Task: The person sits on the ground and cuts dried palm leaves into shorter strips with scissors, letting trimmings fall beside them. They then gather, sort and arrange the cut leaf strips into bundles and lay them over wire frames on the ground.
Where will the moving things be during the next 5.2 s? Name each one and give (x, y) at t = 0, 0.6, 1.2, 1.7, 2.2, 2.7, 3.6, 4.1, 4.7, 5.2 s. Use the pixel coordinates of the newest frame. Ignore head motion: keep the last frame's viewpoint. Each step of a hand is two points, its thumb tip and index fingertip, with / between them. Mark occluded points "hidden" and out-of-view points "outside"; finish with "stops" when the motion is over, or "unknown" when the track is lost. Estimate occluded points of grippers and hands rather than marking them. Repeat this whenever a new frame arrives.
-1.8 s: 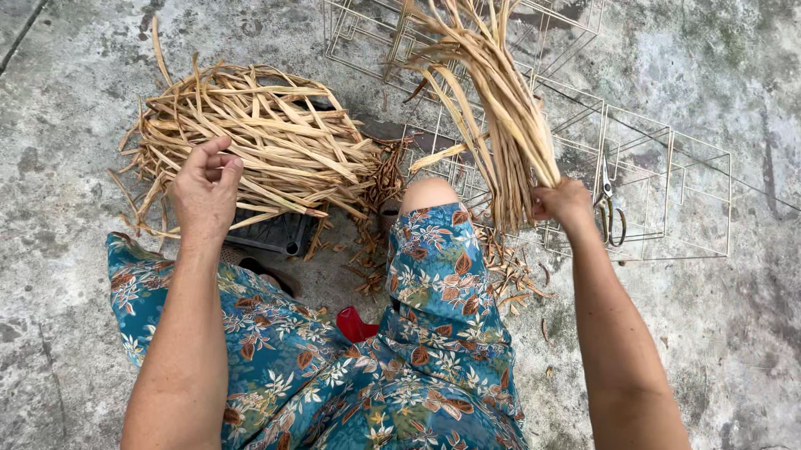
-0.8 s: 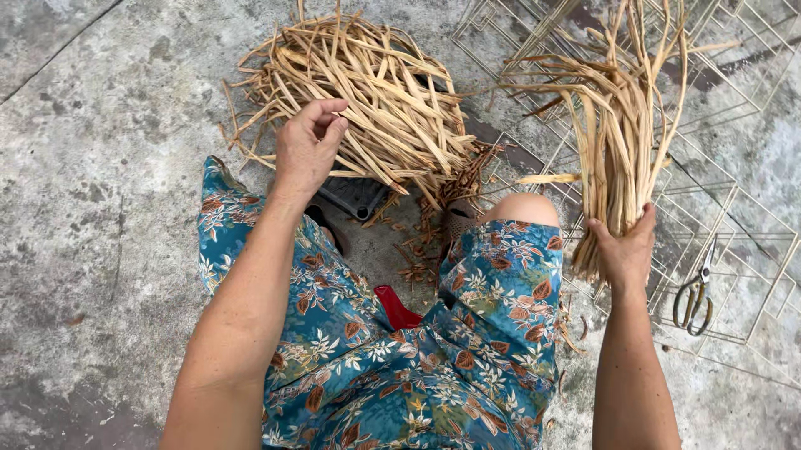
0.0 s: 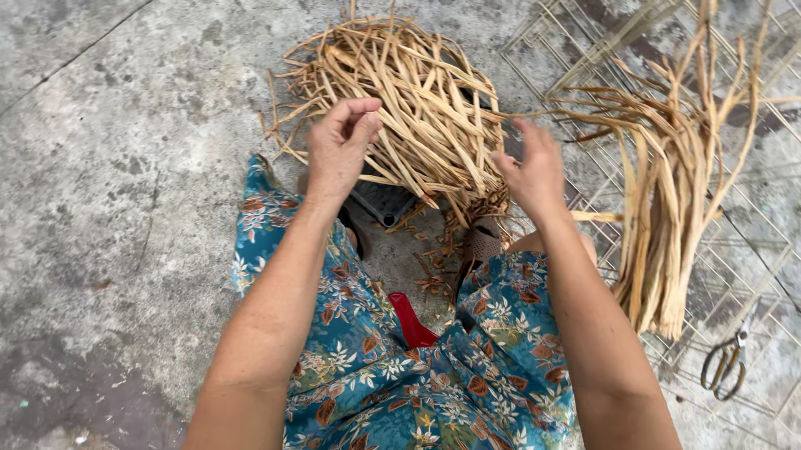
bundle of dried palm leaf strips: hidden hidden (411, 106) (492, 48) (453, 68) (366, 63) (360, 66) (346, 68) (218, 77) (456, 106)
single dried palm leaf strip: hidden hidden hidden hidden hidden hidden hidden hidden (646, 26) (528, 34)
left hand: (374, 115)/(378, 104) (353, 105)/(357, 93) (341, 102)/(347, 92) (385, 111)/(386, 95) (497, 151)/(487, 118) (360, 37)/(353, 3) (385, 65)/(359, 14) (368, 49)/(358, 16) (209, 44)/(190, 26) (484, 163)/(486, 147)
right hand: (494, 158)/(518, 122) (381, 143)/(413, 88) (398, 135)/(413, 87) (476, 58)/(493, 29) (450, 100)/(482, 26) (551, 68)/(505, 78) (532, 59)/(476, 59) (438, 149)/(443, 100) (641, 71)/(619, 81) (531, 46)/(510, 49)

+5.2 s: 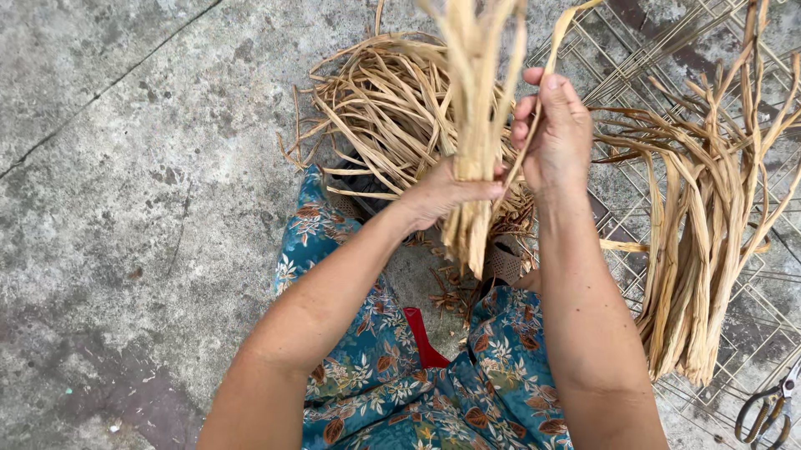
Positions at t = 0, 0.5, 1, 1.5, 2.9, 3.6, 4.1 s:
bundle of dried palm leaf strips: (476, 131) (373, 89) (397, 92) (386, 86) (418, 84) (449, 138) (792, 245)
left hand: (502, 190)/(506, 173) (410, 86)/(394, 52) (446, 105)/(426, 69) (434, 102)/(430, 90) (453, 114)/(460, 97) (409, 67)/(410, 61) (796, 146)/(780, 93)
right hand: (554, 75)/(532, 77) (556, 102)/(506, 99) (520, 106)/(474, 103) (435, 171)/(447, 151) (424, 173)/(476, 94) (553, 256)/(564, 208) (708, 349)/(717, 339)

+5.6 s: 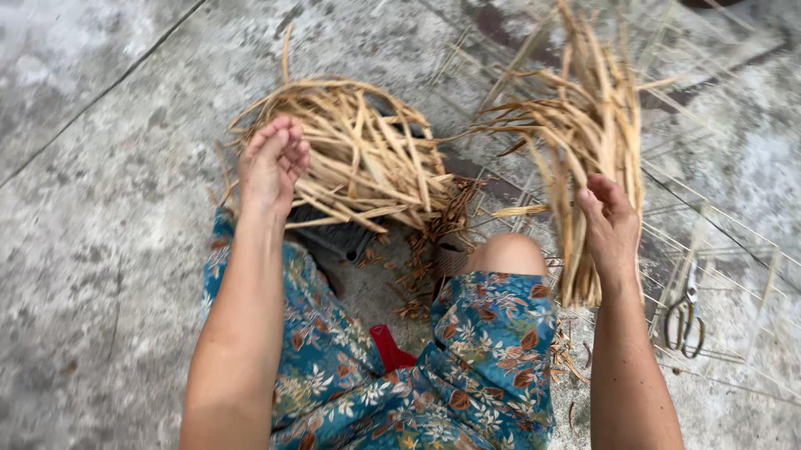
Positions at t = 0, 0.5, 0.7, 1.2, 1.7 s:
bundle of dried palm leaf strips: hidden hidden hidden (377, 150) (394, 113)
left hand: (282, 134)/(284, 123) (257, 131)/(256, 120) (268, 127)/(270, 116) (269, 128)/(275, 120) (281, 126)/(285, 119)
right hand: (583, 193)/(592, 177) (380, 203)/(403, 170) (366, 204)/(396, 154) (374, 183)/(386, 156) (400, 130)/(402, 121)

